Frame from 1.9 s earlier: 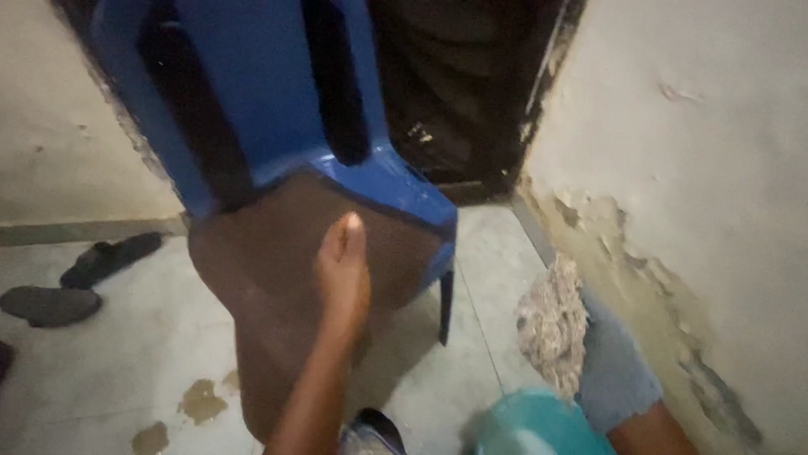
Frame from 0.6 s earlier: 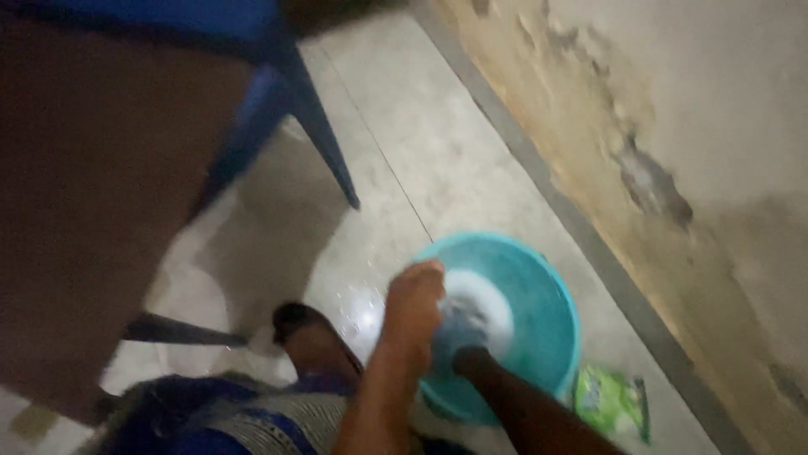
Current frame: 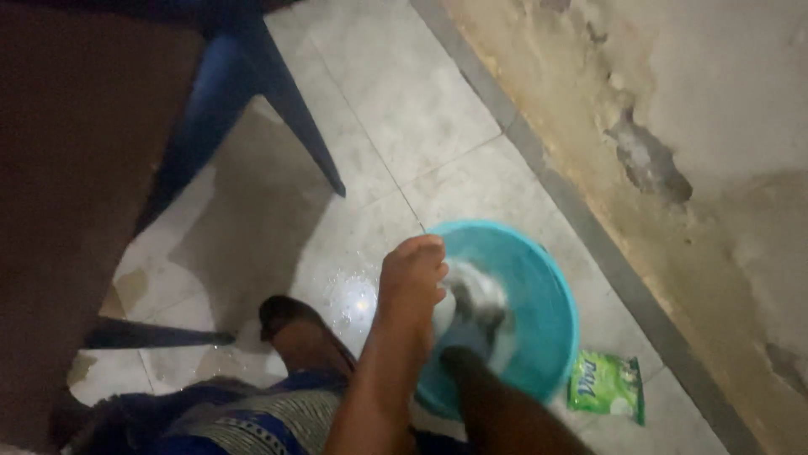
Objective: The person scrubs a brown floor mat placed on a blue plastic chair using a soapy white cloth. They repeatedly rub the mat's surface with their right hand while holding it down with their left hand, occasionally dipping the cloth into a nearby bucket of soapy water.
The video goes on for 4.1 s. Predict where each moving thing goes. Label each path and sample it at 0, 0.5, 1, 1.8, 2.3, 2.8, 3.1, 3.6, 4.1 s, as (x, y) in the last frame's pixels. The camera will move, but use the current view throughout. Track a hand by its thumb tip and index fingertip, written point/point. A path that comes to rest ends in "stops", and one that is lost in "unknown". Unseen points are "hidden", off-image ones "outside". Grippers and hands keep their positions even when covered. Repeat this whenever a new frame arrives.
white stringy cloth: (477, 301) (458, 269) (510, 261) (504, 271) (500, 277) (491, 258) (515, 273) (531, 261) (510, 253)
left hand: (439, 247)/(446, 242) (444, 239)/(451, 251) (502, 266)/(533, 267) (469, 261)/(516, 259) (457, 230)/(495, 240) (491, 241)/(503, 246) (456, 228)/(504, 223) (463, 216)/(487, 226) (463, 200)/(482, 206)
right hand: (441, 293)/(445, 292) (448, 291)/(439, 282) (495, 284)/(491, 261) (470, 274)/(466, 242) (495, 285)/(500, 237) (452, 273)/(472, 249) (524, 218)/(491, 232) (545, 216)/(519, 194) (535, 203)/(507, 217)

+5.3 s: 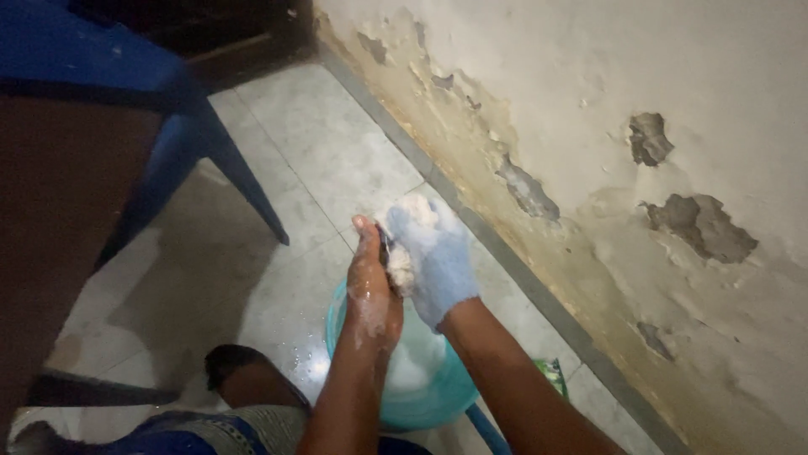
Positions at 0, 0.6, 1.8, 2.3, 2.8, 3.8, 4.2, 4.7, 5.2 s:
white stringy cloth: (407, 245) (390, 248) (237, 175) outside outside (13, 215) outside outside (3, 178)
left hand: (360, 222)/(399, 213) (386, 230)/(379, 217) (210, 202)/(212, 181) outside outside outside outside outside outside
right hand: (392, 220)/(393, 214) (406, 215)/(396, 207) (256, 122)/(236, 141) (10, 274)/outside (32, 189)/(21, 185) outside/(3, 130) outside/(24, 178) outside outside/(10, 164)

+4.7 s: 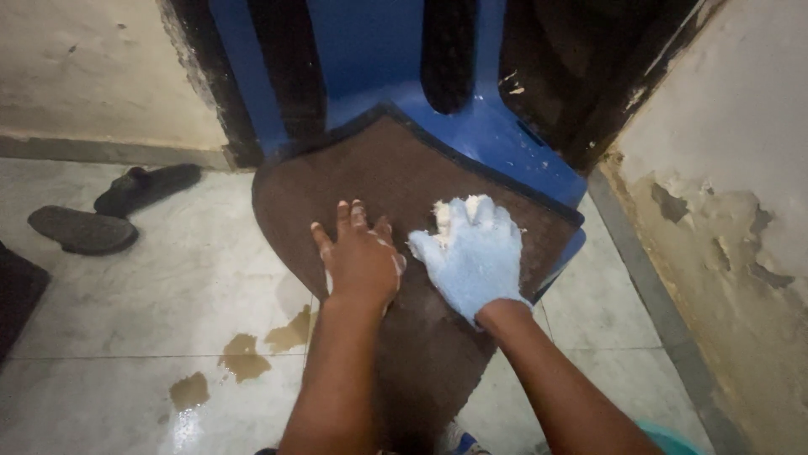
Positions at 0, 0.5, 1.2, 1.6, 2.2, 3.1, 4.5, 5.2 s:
white stringy cloth: (454, 220) (451, 213) (488, 177) (427, 212) (427, 190) (478, 191) (461, 176) (447, 180)
left hand: (390, 248)/(380, 217) (386, 240)/(378, 215) (399, 248)/(387, 215) (389, 271)/(376, 218) (384, 272)/(366, 217) (377, 242)/(347, 208) (347, 220)/(318, 193) (349, 220)/(321, 193)
right hand: (416, 236)/(455, 208) (429, 225)/(453, 204) (473, 197)/(479, 189) (430, 224)/(438, 223) (428, 197)/(429, 201) (487, 156)/(479, 167) (452, 184)/(467, 193) (436, 197)/(440, 206)

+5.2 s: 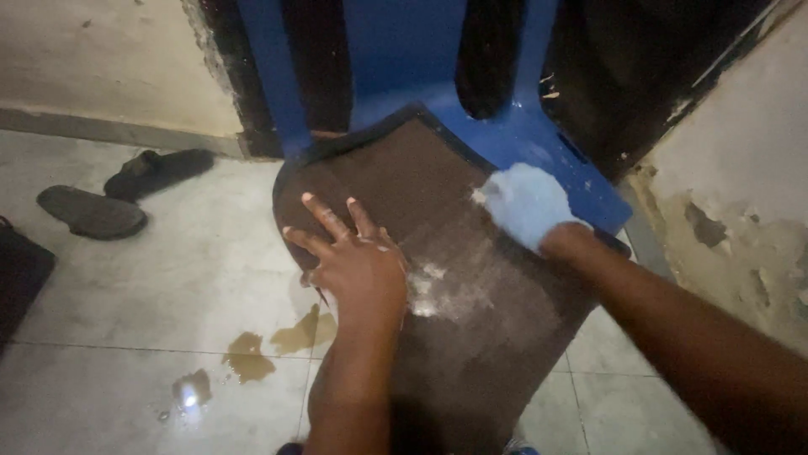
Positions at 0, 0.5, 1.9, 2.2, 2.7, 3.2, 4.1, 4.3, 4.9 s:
white stringy cloth: (487, 196) (449, 267) (439, 296) (436, 295) (556, 213) (564, 218) (465, 268) (517, 239) (532, 204)
left hand: (378, 232)/(349, 199) (381, 227)/(349, 195) (378, 227)/(345, 196) (376, 226)/(344, 196) (393, 227)/(344, 203) (400, 230)/(349, 201) (393, 232)/(349, 206) (398, 230)/(351, 203) (405, 230)/(356, 200)
right hand: (475, 214)/(476, 223) (470, 268)/(462, 262) (467, 253)/(467, 258) (448, 291)/(446, 285) (548, 207)/(564, 209) (544, 238)/(543, 243) (448, 268)/(433, 253) (510, 215)/(514, 218) (531, 213)/(539, 210)

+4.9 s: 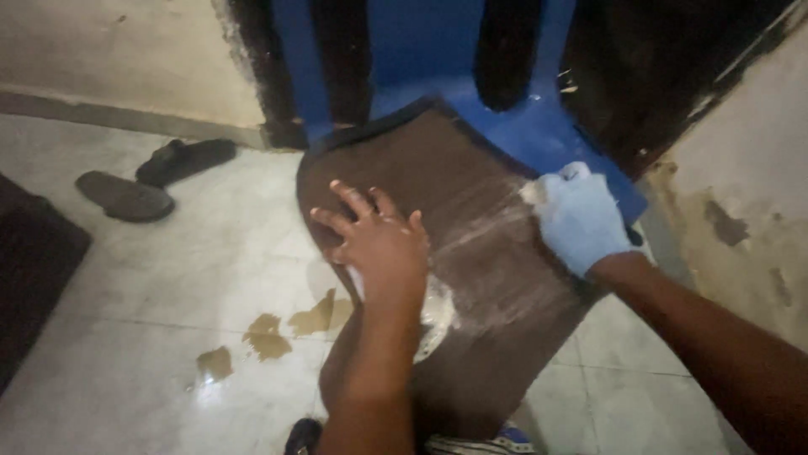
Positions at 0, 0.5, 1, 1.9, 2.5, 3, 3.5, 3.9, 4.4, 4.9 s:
white stringy cloth: (540, 192) (554, 183) (548, 175) (521, 161) (467, 168) (456, 196) (446, 232) (501, 240) (493, 270) (493, 294)
left hand: (417, 216)/(370, 188) (405, 219)/(362, 194) (384, 228)/(359, 194) (382, 208)/(307, 201) (367, 201)/(313, 207) (360, 189)/(310, 199) (390, 203)/(309, 196) (382, 200)/(309, 190) (385, 204)/(319, 194) (379, 209)/(314, 201)
right hand: (540, 201)/(547, 198) (540, 183)/(547, 199) (521, 186)/(533, 195) (487, 166)/(504, 172) (455, 163)/(471, 169) (459, 200)/(466, 208) (457, 251)/(459, 251) (513, 249)/(509, 246) (490, 303)/(486, 295) (510, 315)/(504, 295)

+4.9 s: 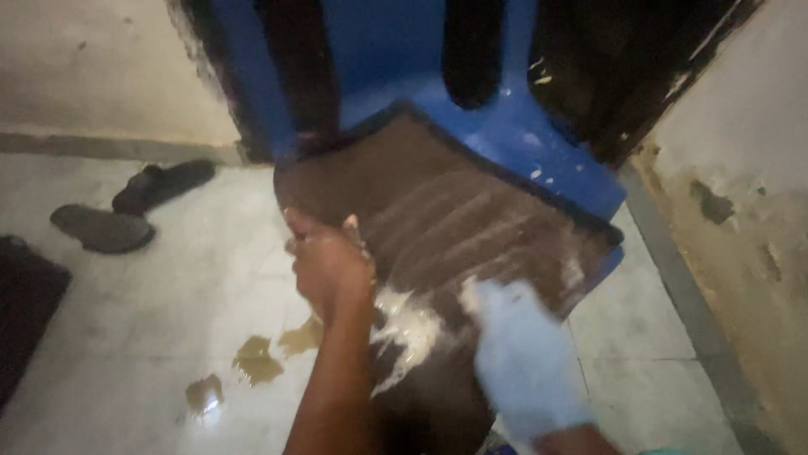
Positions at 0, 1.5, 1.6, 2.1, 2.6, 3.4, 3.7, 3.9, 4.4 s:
white stringy cloth: (476, 296) (566, 208) (572, 202) (647, 203) (608, 190) (492, 299) (639, 225) (601, 261) (606, 265)
brown floor mat: (427, 281) (435, 284) (437, 283) (422, 242) (384, 258) stops
left hand: (351, 216)/(282, 212) (340, 231)/(309, 240) (336, 229)/(303, 233) (401, 170)/(374, 161) (421, 240)/(391, 203) stops
right hand: (494, 317)/(487, 296) (548, 196)/(564, 190) (561, 191)/(560, 185) (636, 172)/(642, 172) (600, 187)/(621, 193) (527, 304)/(527, 292) (636, 218)/(643, 221) (598, 268)/(597, 266) (579, 301)/(567, 287)

